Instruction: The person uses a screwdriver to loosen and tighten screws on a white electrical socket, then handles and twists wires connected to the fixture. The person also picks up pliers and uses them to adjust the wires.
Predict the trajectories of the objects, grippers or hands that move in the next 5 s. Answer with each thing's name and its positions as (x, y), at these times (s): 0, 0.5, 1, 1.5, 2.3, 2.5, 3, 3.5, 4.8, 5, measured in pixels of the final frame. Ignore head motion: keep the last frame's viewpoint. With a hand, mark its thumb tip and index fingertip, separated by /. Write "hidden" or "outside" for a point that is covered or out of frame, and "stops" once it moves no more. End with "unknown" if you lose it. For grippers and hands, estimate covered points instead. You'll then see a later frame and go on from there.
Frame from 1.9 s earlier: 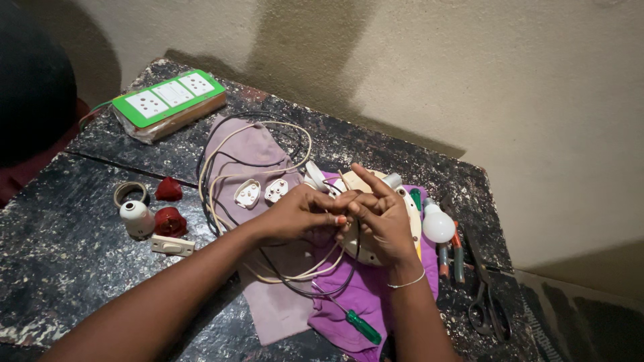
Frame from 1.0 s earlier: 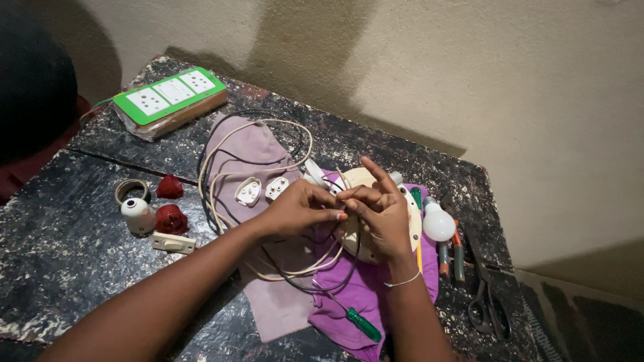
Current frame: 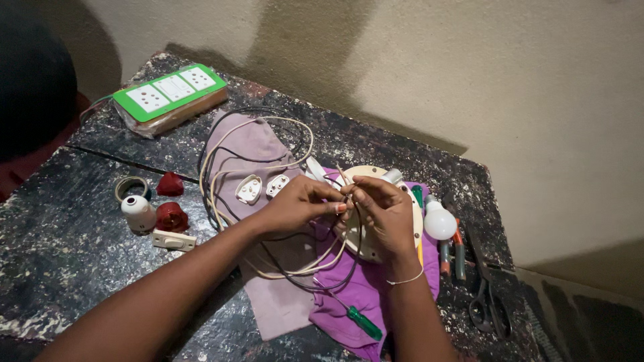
left hand: (340, 208)/(348, 208) (342, 202)/(351, 203) (339, 204)/(346, 200) (342, 205)/(349, 201) (342, 201)/(351, 198) (343, 204)/(350, 197) (343, 206)/(347, 199) (346, 208)/(350, 202) (346, 209)/(351, 200) (344, 201)/(347, 193)
right hand: (359, 193)/(356, 180) (355, 195)/(354, 187) (348, 196)/(348, 192) (358, 193)/(355, 195) (355, 190)/(352, 191) (357, 191)/(353, 191) (357, 191)/(354, 193) (358, 191)/(357, 195) (360, 190)/(358, 193) (364, 187)/(357, 181)

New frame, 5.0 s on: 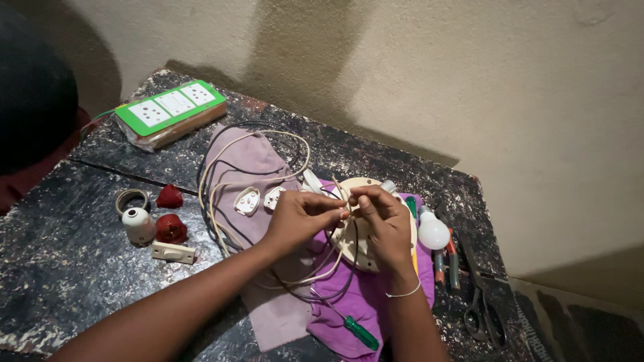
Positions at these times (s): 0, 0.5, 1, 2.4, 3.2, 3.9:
black and cream electrical wires: (258, 181) (258, 182) (258, 182) (279, 185) (271, 189) (260, 186)
red-handled pliers: (445, 250) (445, 250) (445, 250) (456, 245) (470, 251) (507, 209)
left hand: (341, 213)/(345, 206) (340, 212)/(342, 209) (341, 213)/(343, 207) (340, 206)/(344, 204) (342, 204)/(348, 195) (330, 194)/(336, 190)
right hand: (361, 200)/(354, 194) (351, 206)/(350, 199) (351, 206)/(354, 195) (439, 264)/(451, 249) (476, 254)/(486, 261) (498, 232)/(488, 222)

